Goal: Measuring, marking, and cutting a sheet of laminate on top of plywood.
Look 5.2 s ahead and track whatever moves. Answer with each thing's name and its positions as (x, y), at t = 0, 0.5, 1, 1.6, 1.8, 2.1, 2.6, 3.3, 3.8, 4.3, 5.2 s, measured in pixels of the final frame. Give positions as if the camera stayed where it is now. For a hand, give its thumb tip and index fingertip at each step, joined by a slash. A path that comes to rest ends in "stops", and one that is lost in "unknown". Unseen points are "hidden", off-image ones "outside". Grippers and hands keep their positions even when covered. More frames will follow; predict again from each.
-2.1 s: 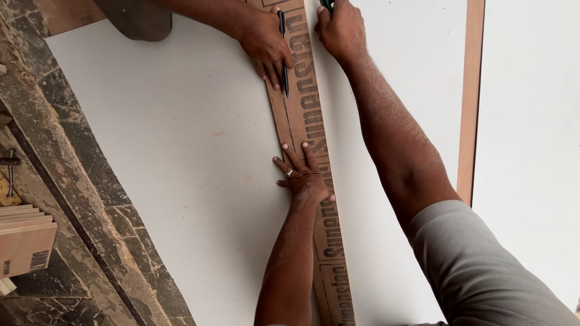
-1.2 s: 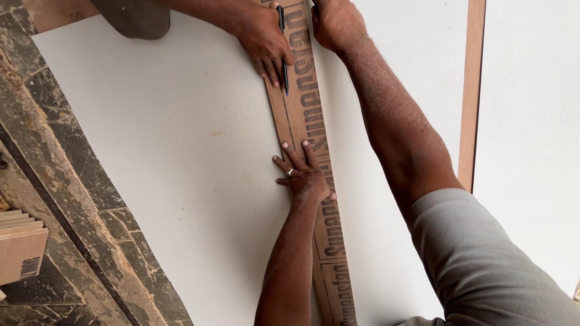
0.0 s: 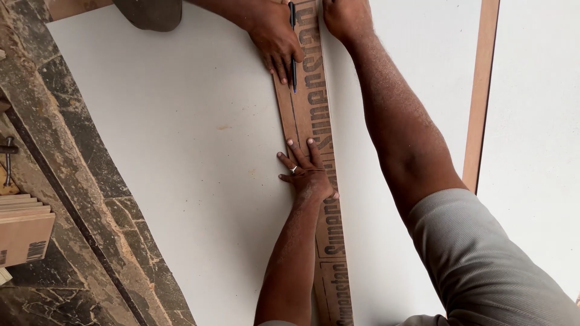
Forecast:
green utility knife: hidden hidden (334, 53) (349, 145) (353, 134) (352, 129) (357, 170) (363, 221) (349, 32) (350, 84) (351, 166)
long printed plywood straightedge: (308, 136) (307, 134) (315, 158) (329, 201) (335, 210) (323, 179) (321, 171) (338, 208) (323, 153) (315, 147) (323, 156)
left hand: (340, 194)/(308, 138) (339, 194)/(306, 138) (340, 192)/(311, 132) (345, 176)/(318, 111) (349, 186)/(330, 134) (346, 246)/(332, 191) (343, 243)/(331, 188) (355, 241)/(339, 182) (352, 239)/(334, 184) (354, 236)/(332, 185) (344, 236)/(331, 185)
right hand: outside/(328, 1) (315, 4)/(319, 3) (337, 70)/(339, 39) (352, 159)/(355, 133) (355, 146)/(358, 122) (351, 137)/(352, 113) (350, 72)/(347, 67) (361, 233)/(365, 209) (347, 49)/(349, 28) unknown

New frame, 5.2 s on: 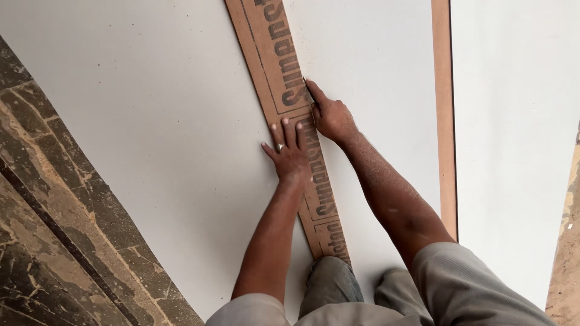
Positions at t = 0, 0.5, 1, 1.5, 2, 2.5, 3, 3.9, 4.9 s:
green utility knife: (311, 93) (283, 17) (303, 87) (319, 152) (316, 60) (319, 143) (319, 209) (323, 226) (335, 300)
long printed plywood straightedge: (283, 91) (264, 84) (275, 107) (281, 114) (283, 121) (295, 163) (287, 188) (299, 246) (305, 287)
left hand: (316, 170)/(295, 119) (304, 183)/(284, 128) (303, 180)/(283, 116) (310, 178)/(291, 117) (320, 214)/(301, 160) (319, 196)/(299, 133) (328, 300)/(319, 259) (323, 314)/(315, 266) outside/(320, 296)
right hand: (314, 105)/(312, 80) (286, 25)/outside (305, 97)/(300, 68) (323, 172)/(323, 146) (316, 76)/(314, 50) (322, 163)/(320, 135) (324, 229)/(322, 206) (325, 257)/(323, 234) outside/(340, 315)

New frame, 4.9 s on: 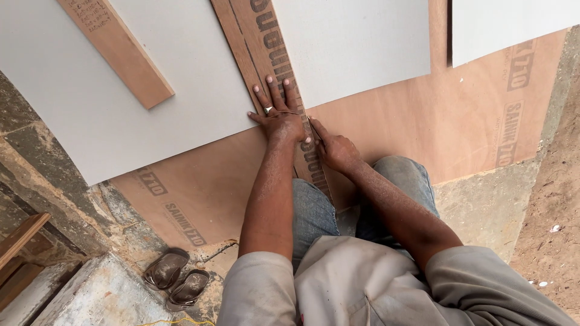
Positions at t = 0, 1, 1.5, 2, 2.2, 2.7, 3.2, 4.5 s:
long printed plywood straightedge: (265, 63) (249, 5) (248, 11) outside outside outside outside (273, 57)
narrow white laminate strip: (358, 45) outside outside outside outside outside outside outside
left hand: (312, 142)/(287, 83) (314, 145)/(294, 82) (312, 143)/(290, 80) (313, 143)/(289, 80) (312, 142)/(288, 80) (316, 136)/(288, 73) (320, 130)/(287, 68) (321, 142)/(293, 83)
right hand: (319, 147)/(318, 120) (326, 123)/(324, 110) (407, 85)/(405, 89) (560, 38)/(574, 26) outside outside outside (397, 91)/(407, 81)

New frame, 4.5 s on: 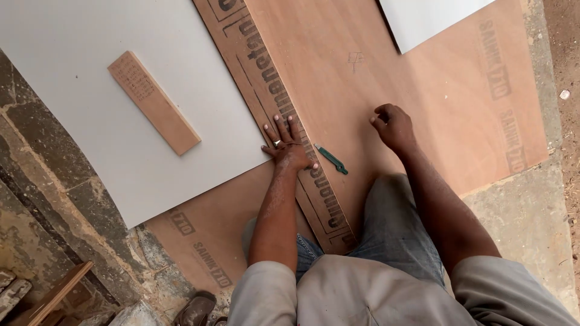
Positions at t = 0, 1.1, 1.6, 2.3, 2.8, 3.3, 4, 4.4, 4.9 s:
green utility knife: (332, 160) (331, 211) (445, 168) (309, 171) (307, 158) (358, 172) stops
long printed plywood straightedge: (267, 95) (319, 135) (431, 96) (406, 91) stops
small wood piece with handwritten notes: (154, 103) (154, 103) (154, 103) (154, 103) (154, 103) (171, 113) (108, 184) (90, 224) (90, 224)
large white laminate sheet: (122, 91) (122, 91) (158, 156) (169, 138) (180, 148) (180, 130) (183, 120) (185, 119) (192, 124)
left hand: (317, 168)/(288, 120) (311, 177)/(314, 172) (221, 185)/(214, 179) (195, 201)/(193, 201) (202, 204)/(203, 207) (230, 131)/(192, 130) (184, 178)/(148, 182) (256, 203)/(217, 193) (260, 203)/(221, 192)
right hand: (377, 119)/(384, 110) (318, 221)/(349, 191) (429, 173)/(462, 156) (307, 158)/(316, 158) (316, 150)/(330, 146) (313, 150)/(329, 133) stops

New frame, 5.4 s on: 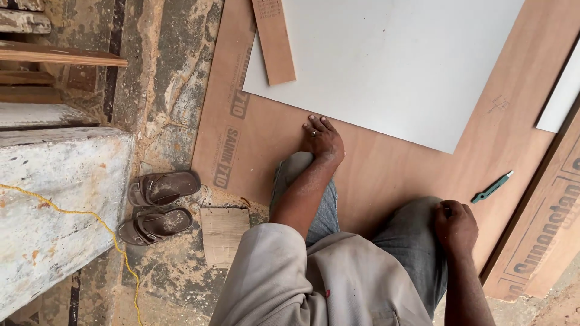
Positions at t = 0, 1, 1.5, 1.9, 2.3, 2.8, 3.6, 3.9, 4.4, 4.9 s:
small wood piece with handwritten notes: (273, 34) (273, 34) (273, 34) (273, 34) (273, 34) (273, 34) (273, 34) (273, 34) outside outside
left hand: (344, 153)/(319, 116) (365, 177)/(333, 130) (371, 183)/(342, 133) (364, 159)/(361, 119) (331, 145)/(314, 109) outside (437, 297)/outside (356, 64)/(349, 47) (343, 34)/(301, 14) (305, 34)/(270, 6)
right hand: (439, 204)/(443, 204) (437, 205)/(441, 207) (441, 207)/(444, 210) (453, 184)/(457, 187) (459, 190)/(472, 182) (454, 192)/(487, 188) (452, 191)/(484, 188) (457, 191)/(488, 188) (452, 192)/(479, 193) (463, 179)/(494, 181)

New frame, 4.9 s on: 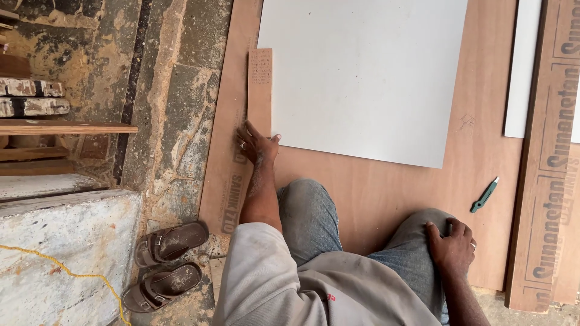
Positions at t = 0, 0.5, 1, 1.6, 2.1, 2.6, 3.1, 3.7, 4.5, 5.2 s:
small wood piece with handwritten notes: (259, 92) (270, 105) stops
left hand: (274, 137)/(245, 122) (326, 185)/(313, 168) (339, 205)/(330, 184) (339, 202)/(330, 182) (339, 199)/(329, 179) (338, 195)/(329, 175) (336, 196)/(327, 176) (335, 194)/(326, 173) (332, 197)/(322, 178) (331, 198)/(322, 179)

